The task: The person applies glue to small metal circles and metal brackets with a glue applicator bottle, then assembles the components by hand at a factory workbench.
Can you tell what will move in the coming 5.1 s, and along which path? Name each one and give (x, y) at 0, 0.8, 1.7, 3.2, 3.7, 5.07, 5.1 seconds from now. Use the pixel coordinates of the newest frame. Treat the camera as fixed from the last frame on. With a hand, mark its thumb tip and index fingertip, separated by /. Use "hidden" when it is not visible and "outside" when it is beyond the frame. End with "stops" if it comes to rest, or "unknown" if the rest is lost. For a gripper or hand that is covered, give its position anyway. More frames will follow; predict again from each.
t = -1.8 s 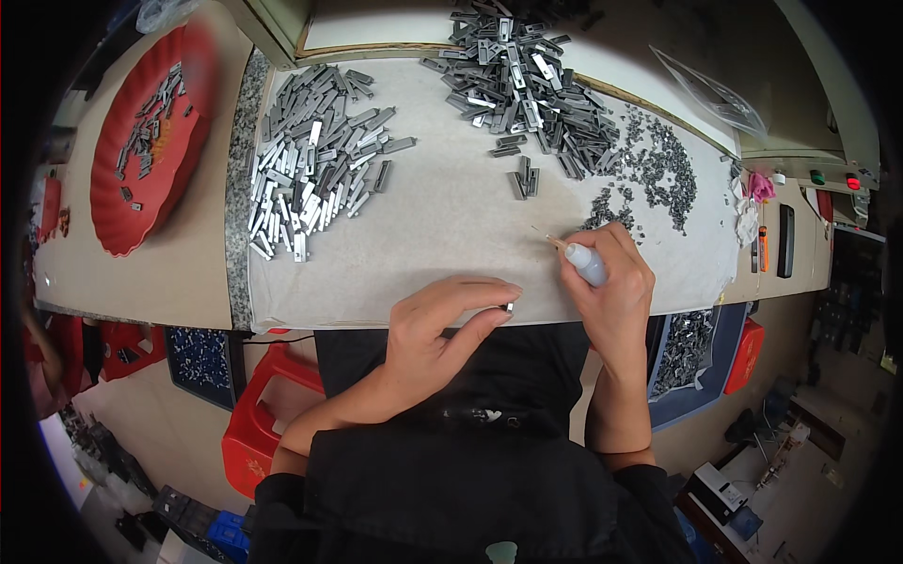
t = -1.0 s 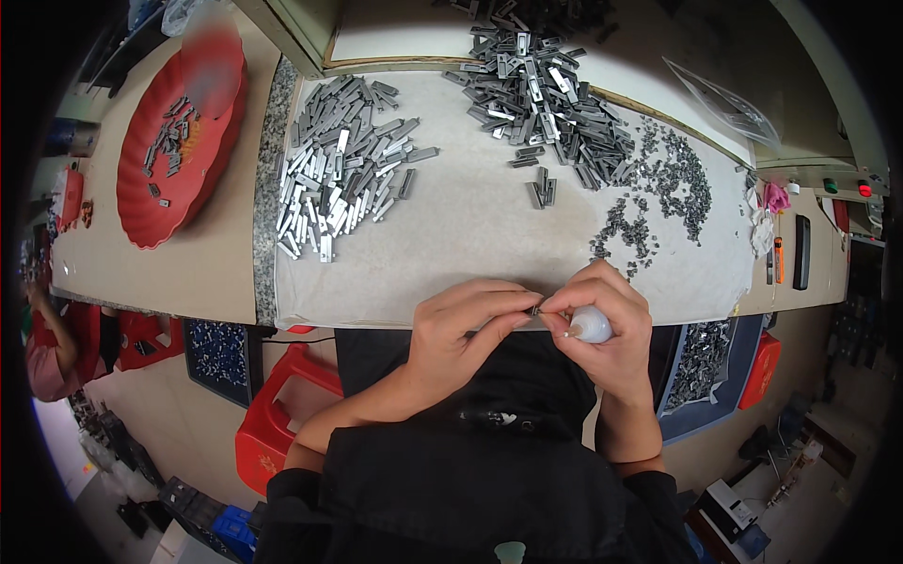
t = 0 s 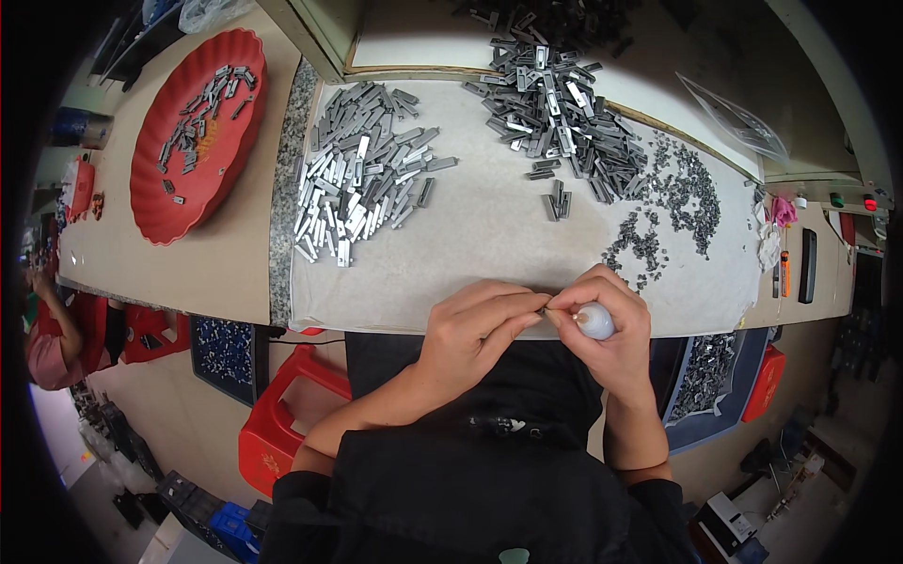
translucent glue bottle with needle tip: (594, 321) (590, 305) (591, 309) (595, 303) (595, 301) (646, 301) (644, 299)
rectangular metal bracket: (542, 310) (537, 304) (537, 306) (539, 300) (539, 307) (423, 221) (423, 221)
rectangular metal bracket: (549, 207) (549, 207) (549, 207) (549, 207) (549, 207) (529, 262) (526, 263)
left hand: (527, 317)/(537, 298) (520, 307)/(529, 294) (519, 312)/(528, 298) (517, 304)/(527, 291) (518, 306)/(532, 288) (518, 269)/(525, 238) (517, 274)/(525, 240)
right hand: (554, 319)/(558, 304) (545, 304)/(548, 301) (548, 307)/(554, 300) (549, 302)/(549, 295) (547, 304)/(547, 302) (632, 314)/(642, 263) (633, 314)/(642, 262)

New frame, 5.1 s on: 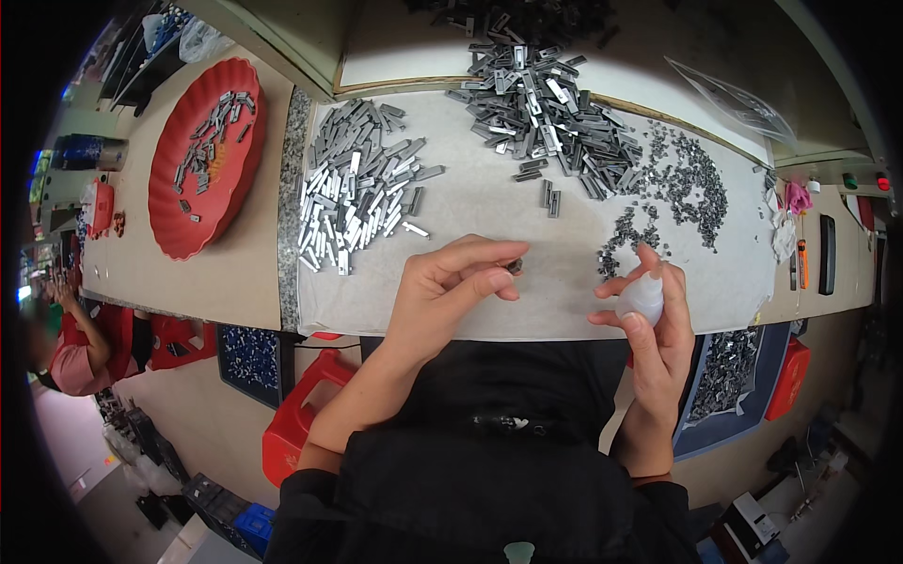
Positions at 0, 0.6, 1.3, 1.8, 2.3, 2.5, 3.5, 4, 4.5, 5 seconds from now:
translucent glue bottle with needle tip: (641, 298) (640, 353) (619, 366) (614, 367) (721, 335) (712, 314) (691, 265) (693, 270) (695, 259) (685, 256)
rectangular metal bracket: (514, 265) (525, 290) (529, 293) (525, 293) (521, 294) (532, 294) (533, 299) stops
left hand: (506, 276)/(515, 242) (510, 298)/(522, 281) (515, 300)/(526, 285) unknown
right hand: (629, 313)/(637, 259) (604, 385)/(666, 336) (571, 394)/(637, 356) (567, 394)/(633, 357) (712, 348)/(737, 328) (689, 317)/(718, 305) (678, 262)/(682, 248) (674, 266)/(680, 257) (677, 256)/(683, 249) (669, 254)/(678, 245)

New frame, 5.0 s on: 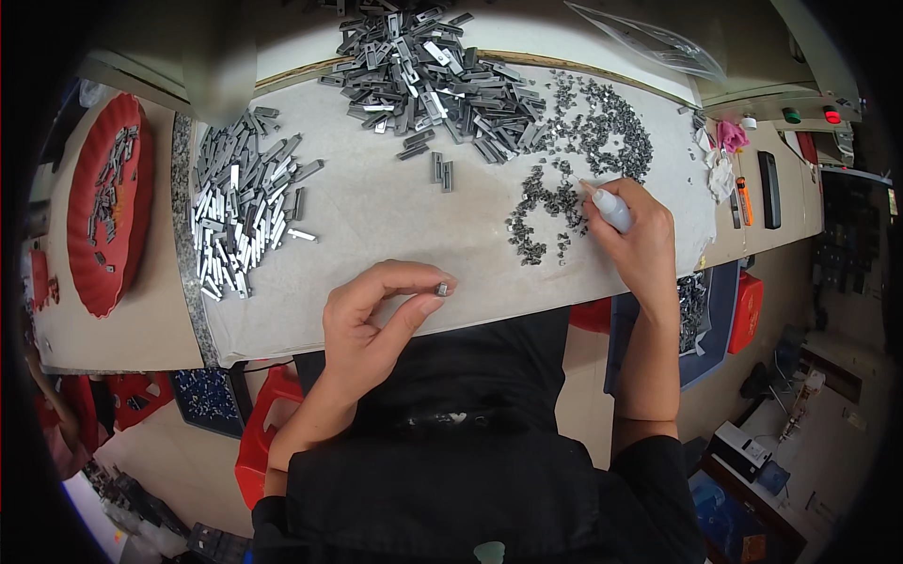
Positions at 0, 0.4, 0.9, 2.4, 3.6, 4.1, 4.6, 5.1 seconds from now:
translucent glue bottle with needle tip: (611, 209) (625, 218) (534, 300) (520, 289) (537, 272) (544, 270) (601, 273) (566, 254)
rectangular metal bracket: (442, 289) (449, 289) (452, 291) (450, 286) (427, 271) (435, 268) (412, 269) (412, 269)
rectangular metal bracket: (447, 176) (447, 176) (447, 176) (447, 176) (447, 176) (447, 176) (434, 208) (420, 245)
small round metal insert: hidden hidden (473, 290) (464, 282) (437, 269) (443, 265) hidden hidden
left hand: (432, 298)/(435, 278) (431, 300)/(440, 283) (446, 302)/(450, 281) (446, 294)/(450, 279) (426, 285)/(431, 272) (424, 276)/(425, 263) (444, 183)/(460, 167) (417, 260)/(417, 217)
right hand: (592, 209)/(601, 199) (592, 216)/(597, 207) (478, 294)/(482, 280) (482, 296)/(481, 280) (481, 275)/(485, 264) (489, 276)/(492, 264) (560, 269)/(569, 242) (557, 273)/(562, 211)

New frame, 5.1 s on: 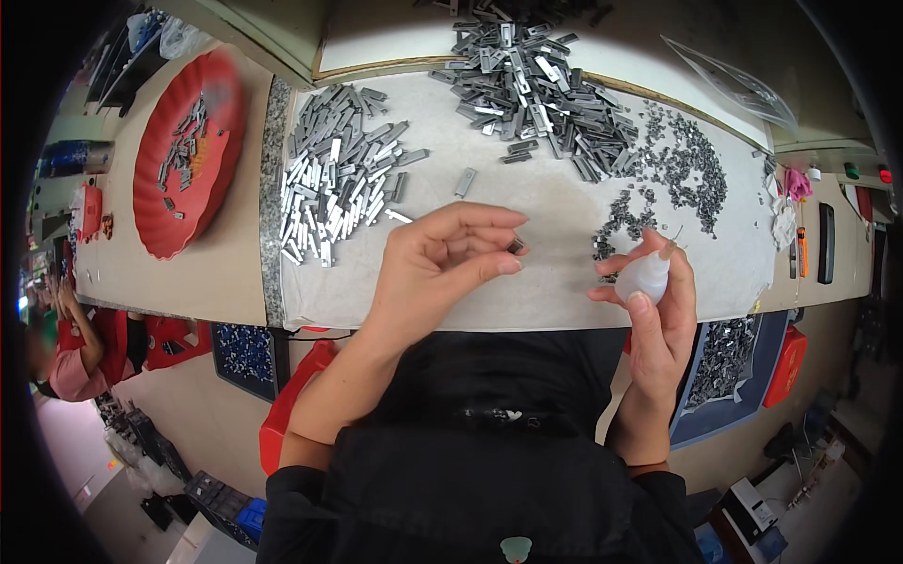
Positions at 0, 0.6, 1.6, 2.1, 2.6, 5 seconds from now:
translucent glue bottle with needle tip: (643, 276) (641, 293) (596, 342) (595, 342) hidden (684, 238)
rectangular metal bracket: (515, 245) (485, 260) (501, 263) (503, 264) (505, 265) hidden
left hand: (509, 259)/(516, 218) (490, 272)/(487, 244) (496, 274)/(507, 248) unknown
right hand: (633, 293)/(646, 236) (631, 316)/(661, 268) (548, 362)/(611, 328) (547, 360)/(609, 326) unknown

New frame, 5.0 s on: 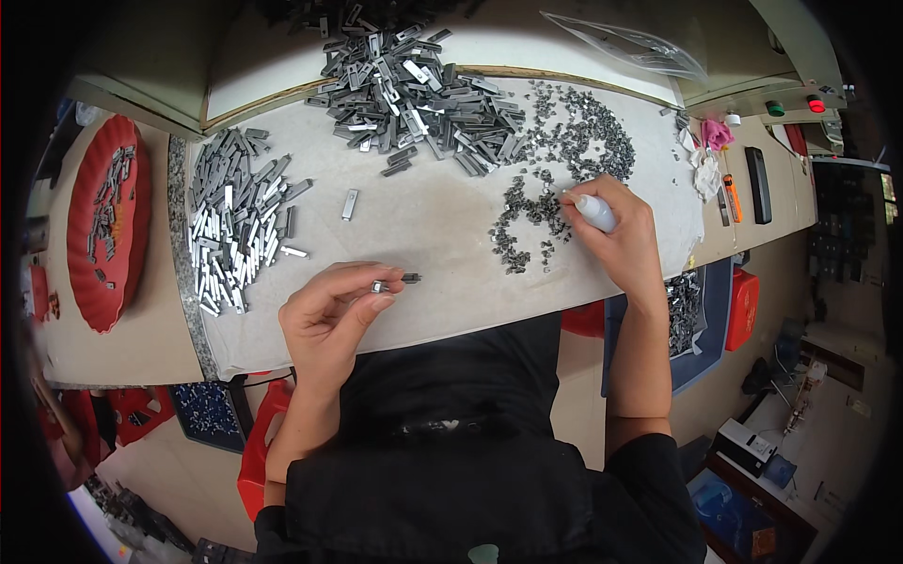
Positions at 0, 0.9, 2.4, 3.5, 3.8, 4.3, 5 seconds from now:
translucent glue bottle with needle tip: (594, 211) (592, 216) (474, 253) (496, 287) (495, 290) (498, 303) (474, 256)
rectangular metal bracket: hidden (379, 287) (424, 287) (427, 286) (430, 289) (434, 299) hidden
small round metal insert: hidden hidden (429, 279) (433, 285) (434, 288) (436, 297) hidden
right hand: (571, 214)/(577, 199) (571, 217)/(578, 206) (434, 280)/(436, 278) (448, 298)/(448, 281) (453, 301)/(448, 282) (455, 309)/(451, 292) (434, 260)/(439, 254)

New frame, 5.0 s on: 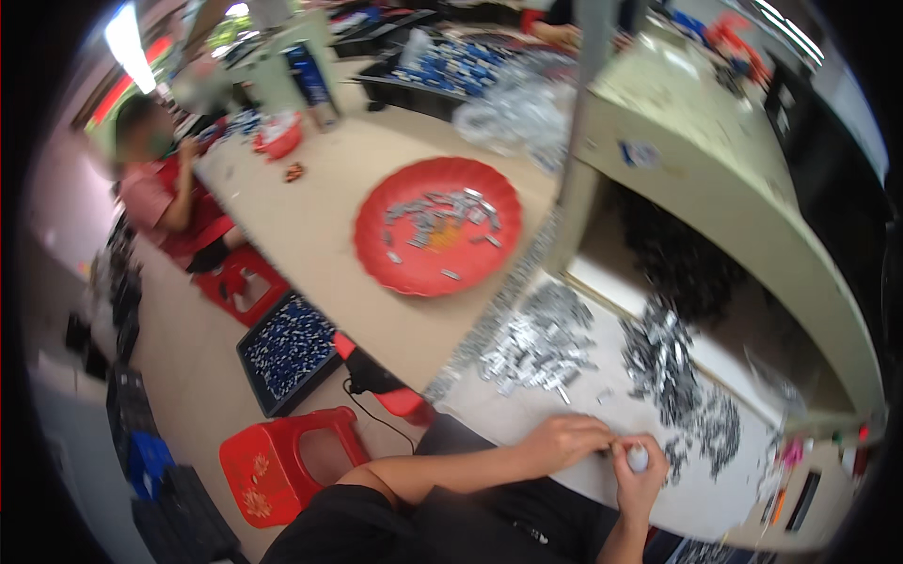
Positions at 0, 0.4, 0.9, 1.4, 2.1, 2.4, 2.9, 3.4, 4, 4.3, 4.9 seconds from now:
translucent glue bottle with needle tip: (638, 458) (665, 436) (661, 446) (660, 454) (651, 458) (649, 463) (647, 455) (647, 452) (647, 465) (653, 461) (659, 478)
rectangular metal bracket: hidden hidden hidden hidden (622, 441) (617, 445) (617, 423) (618, 426) (622, 443) (603, 413) hidden
small round metal insert: hidden hidden hidden hidden (623, 441) (620, 444) (617, 423) (619, 426) hidden hidden hidden
left hand: (598, 445)/(608, 438) (626, 429)/(638, 417) (619, 439)/(632, 425) (622, 435)/(636, 423) (613, 438)/(624, 429) (607, 441)/(621, 434) (610, 429)/(618, 422) (611, 431)/(616, 421) (610, 443)/(619, 435) (596, 421)/(606, 410) (610, 432)/(614, 426)
right hand: (617, 447)/(622, 446) (642, 423)/(646, 422) (637, 435)/(642, 435) (636, 439)/(643, 443) (624, 445)/(629, 438) (619, 448)/(627, 443) (620, 439)/(623, 432) (622, 437)/(625, 430) (622, 449)/(631, 446) (629, 447)/(639, 438) (642, 461)/(653, 451)

